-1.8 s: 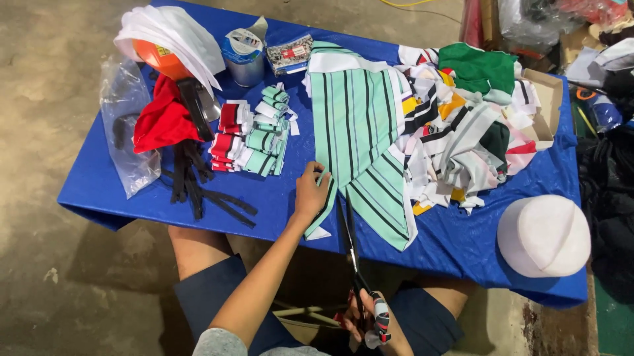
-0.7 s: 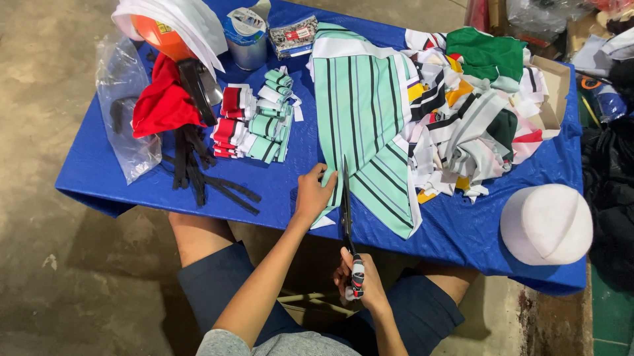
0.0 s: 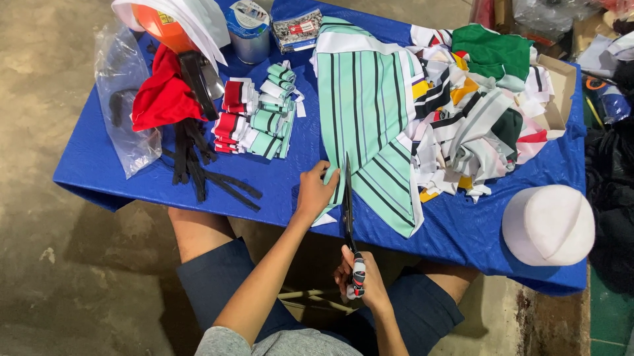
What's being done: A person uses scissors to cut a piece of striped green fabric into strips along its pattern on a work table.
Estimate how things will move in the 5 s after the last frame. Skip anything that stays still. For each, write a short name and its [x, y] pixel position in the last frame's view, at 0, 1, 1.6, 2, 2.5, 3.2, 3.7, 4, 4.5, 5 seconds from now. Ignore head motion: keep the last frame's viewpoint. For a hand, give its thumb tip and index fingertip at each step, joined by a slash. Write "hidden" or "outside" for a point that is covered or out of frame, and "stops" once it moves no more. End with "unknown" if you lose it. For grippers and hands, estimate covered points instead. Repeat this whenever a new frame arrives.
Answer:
large black scissors with cloth-wrapped handles: [349, 230] [349, 227] [349, 228] [348, 228] [348, 226] [348, 223] [347, 219] stops
right hand: [341, 244]/[350, 276] [341, 241]/[350, 273] [341, 242]/[350, 274] [341, 241]/[350, 274] [340, 238]/[349, 272] [341, 236]/[348, 268] [341, 231]/[348, 265] [341, 235]/[349, 267] [341, 234]/[349, 269] [342, 230]/[350, 262]

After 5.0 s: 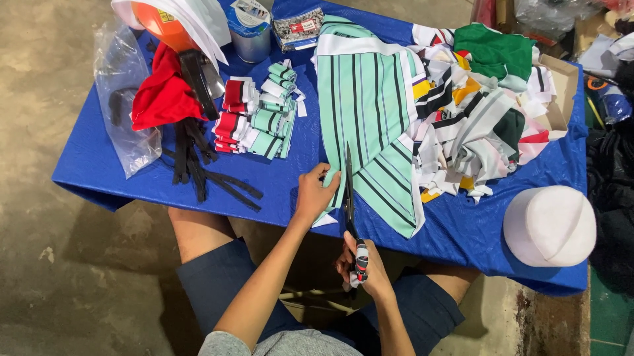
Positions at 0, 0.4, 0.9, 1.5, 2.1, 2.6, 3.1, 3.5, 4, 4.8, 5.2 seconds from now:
large black scissors with cloth-wrapped handles: [350, 219] [351, 216] [351, 215] [351, 213] [351, 209] [351, 204] [352, 200] stops
left hand: [339, 173]/[334, 172] [339, 174]/[334, 174] [339, 173]/[334, 172] [338, 174]/[334, 175] [337, 176]/[333, 174] [338, 176]/[332, 174] [337, 176]/[333, 174] [335, 177]/[327, 161] [338, 168]/[337, 143] [338, 154]/[331, 155] [339, 144]/[336, 133]
right hand: [344, 230]/[352, 263] [348, 227]/[352, 260] [345, 227]/[353, 261] [345, 226]/[355, 259] [344, 224]/[352, 253] [344, 220]/[353, 248] [344, 212]/[352, 241] [351, 211]/[356, 238] [350, 208]/[352, 238] [344, 212]/[352, 241] [347, 213]/[352, 240]

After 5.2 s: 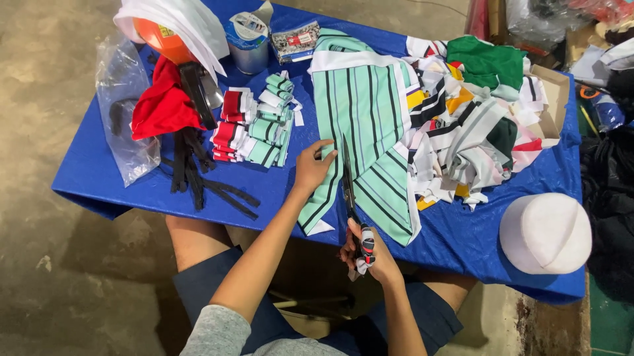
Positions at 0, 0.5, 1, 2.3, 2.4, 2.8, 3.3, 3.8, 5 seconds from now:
left hand: [336, 151]/[333, 140] [336, 163]/[334, 151] [337, 167]/[334, 150] [338, 170]/[334, 151] stops
right hand: [343, 219]/[348, 246] [342, 218]/[347, 246] [342, 215]/[347, 244] [348, 219]/[350, 241] [348, 220]/[349, 243] [346, 218]/[349, 246] [343, 219]/[348, 244] [346, 213]/[351, 240] [345, 210]/[353, 234]

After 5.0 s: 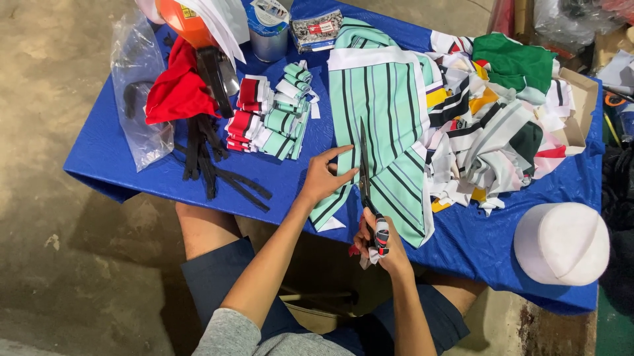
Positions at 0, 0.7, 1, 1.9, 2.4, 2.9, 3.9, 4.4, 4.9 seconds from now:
large black scissors with cloth-wrapped handles: [366, 194] [369, 202] [402, 256] [425, 194] [448, 218] [400, 238] [386, 215] [380, 207] [380, 205]
left hand: [357, 169]/[355, 144] [342, 153]/[343, 135] [365, 180]/[361, 175] [291, 174]/[298, 165] [333, 167]/[330, 163] [358, 182]/[349, 146] [352, 175]/[351, 175] [353, 177]/[355, 175] [354, 178]/[356, 176]
right hand: [359, 209]/[366, 234] [382, 230]/[370, 246] [426, 286]/[413, 299] [405, 218]/[406, 220] [423, 227]/[417, 232] [409, 258]/[413, 281] [395, 232]/[396, 259] [376, 221]/[386, 245] [374, 225]/[386, 245]

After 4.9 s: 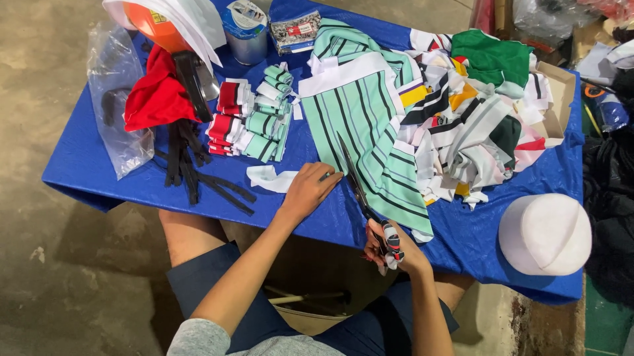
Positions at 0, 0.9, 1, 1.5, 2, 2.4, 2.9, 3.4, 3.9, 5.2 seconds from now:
large black scissors with cloth-wrapped handles: [364, 205] [362, 202] [362, 202] [363, 203] [363, 202] [362, 202] [361, 202] [359, 198] stops
right hand: [358, 225]/[371, 245] [367, 231]/[357, 240] [363, 229]/[356, 238] [356, 224]/[367, 236] [360, 226]/[373, 239] [356, 216]/[363, 246] [356, 230]/[368, 247] [354, 224]/[368, 245] [354, 225]/[365, 243] [354, 222]/[366, 240]

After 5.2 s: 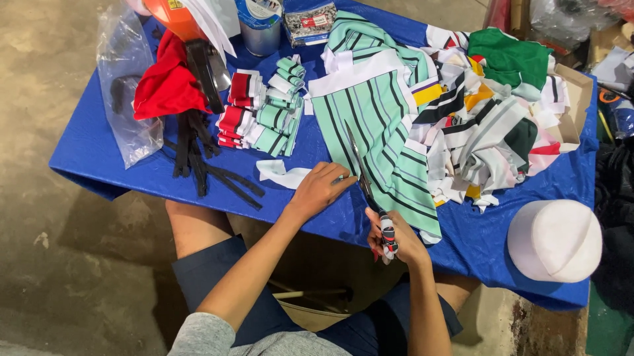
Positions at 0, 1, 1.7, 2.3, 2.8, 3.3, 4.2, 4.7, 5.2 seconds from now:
left hand: [351, 181]/[353, 180] [343, 155]/[332, 152] [348, 152]/[349, 150] [348, 154]/[345, 143] [349, 157]/[343, 141] [352, 158]/[344, 142] stops
right hand: [363, 221]/[374, 240] [361, 202]/[374, 229] [370, 212]/[377, 230] [377, 205]/[383, 224] [372, 208]/[373, 221] [372, 211]/[370, 219] [380, 209]/[375, 217] [385, 207]/[378, 220] [377, 207]/[378, 224]

